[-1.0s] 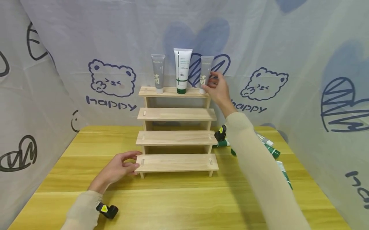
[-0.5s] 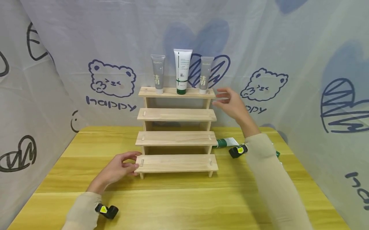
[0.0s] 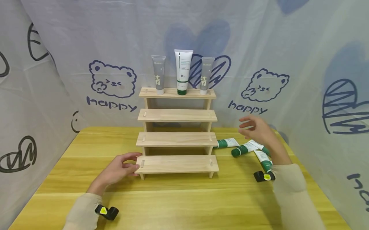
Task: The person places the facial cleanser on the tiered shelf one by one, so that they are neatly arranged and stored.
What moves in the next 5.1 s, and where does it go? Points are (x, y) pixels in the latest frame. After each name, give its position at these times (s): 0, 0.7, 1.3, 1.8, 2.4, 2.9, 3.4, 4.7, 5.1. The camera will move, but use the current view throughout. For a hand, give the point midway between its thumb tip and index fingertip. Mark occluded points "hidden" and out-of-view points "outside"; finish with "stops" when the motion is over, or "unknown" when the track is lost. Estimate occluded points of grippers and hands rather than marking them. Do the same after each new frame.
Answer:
white and green cleanser tube: (265, 162) (265, 162) (265, 162) (264, 165) (258, 165) (261, 158) (248, 144) (209, 114) (199, 110)
right hand: (234, 125) (263, 150) (262, 155) (261, 159) (253, 163) (256, 156) (245, 144) (207, 116) (197, 113)

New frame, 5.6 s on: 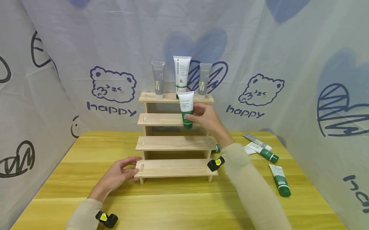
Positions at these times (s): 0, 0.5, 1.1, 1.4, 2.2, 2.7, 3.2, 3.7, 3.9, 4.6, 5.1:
white and green cleanser tube: (187, 110) (178, 108) (169, 106) (165, 106) (159, 105) stops
right hand: (186, 112) (177, 110) (169, 108) (166, 108) (160, 108) (160, 109) (174, 109) (198, 119) (207, 123) (246, 140) (267, 158)

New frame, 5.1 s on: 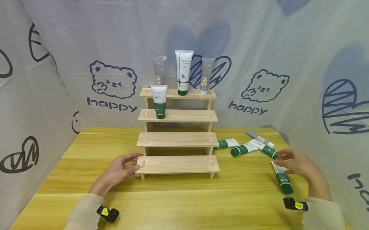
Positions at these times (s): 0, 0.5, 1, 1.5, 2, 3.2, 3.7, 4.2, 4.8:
white and green cleanser tube: (283, 178) (283, 178) (282, 178) (279, 177) (278, 173) (255, 147) (242, 137) (232, 126) (223, 114)
right hand: (269, 156) (277, 167) (279, 173) (274, 174) (273, 171) (251, 147) (238, 137) (230, 127) (221, 115)

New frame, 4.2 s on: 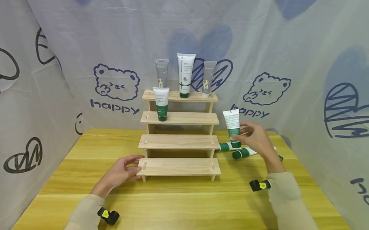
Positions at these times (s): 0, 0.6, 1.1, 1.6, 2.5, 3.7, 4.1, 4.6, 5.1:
white and green cleanser tube: (234, 128) (224, 116) (213, 109) (200, 104) (187, 103) stops
right hand: (231, 129) (223, 118) (211, 112) (200, 107) (187, 107) (184, 108) (185, 108) (185, 107) (183, 105)

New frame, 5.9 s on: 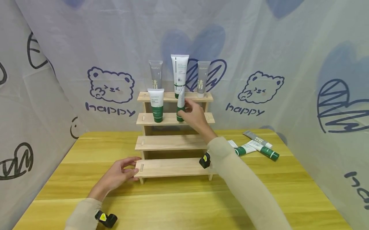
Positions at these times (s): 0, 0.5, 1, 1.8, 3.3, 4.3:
right hand: (179, 105) (180, 106) (180, 108) (182, 106) (231, 147) (236, 150)

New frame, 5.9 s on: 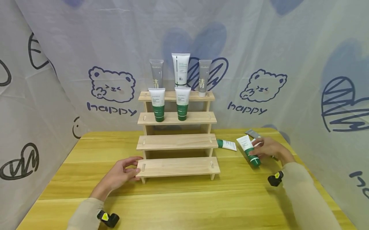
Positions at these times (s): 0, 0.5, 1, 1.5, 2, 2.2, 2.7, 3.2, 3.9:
white and green cleanser tube: (248, 151) (246, 138) (240, 125) (234, 114) (225, 106) (223, 104) (216, 103) (213, 101) (208, 103)
right hand: (246, 148) (243, 137) (237, 125) (232, 114) (224, 107) (222, 106) (215, 105) (213, 103) (207, 105)

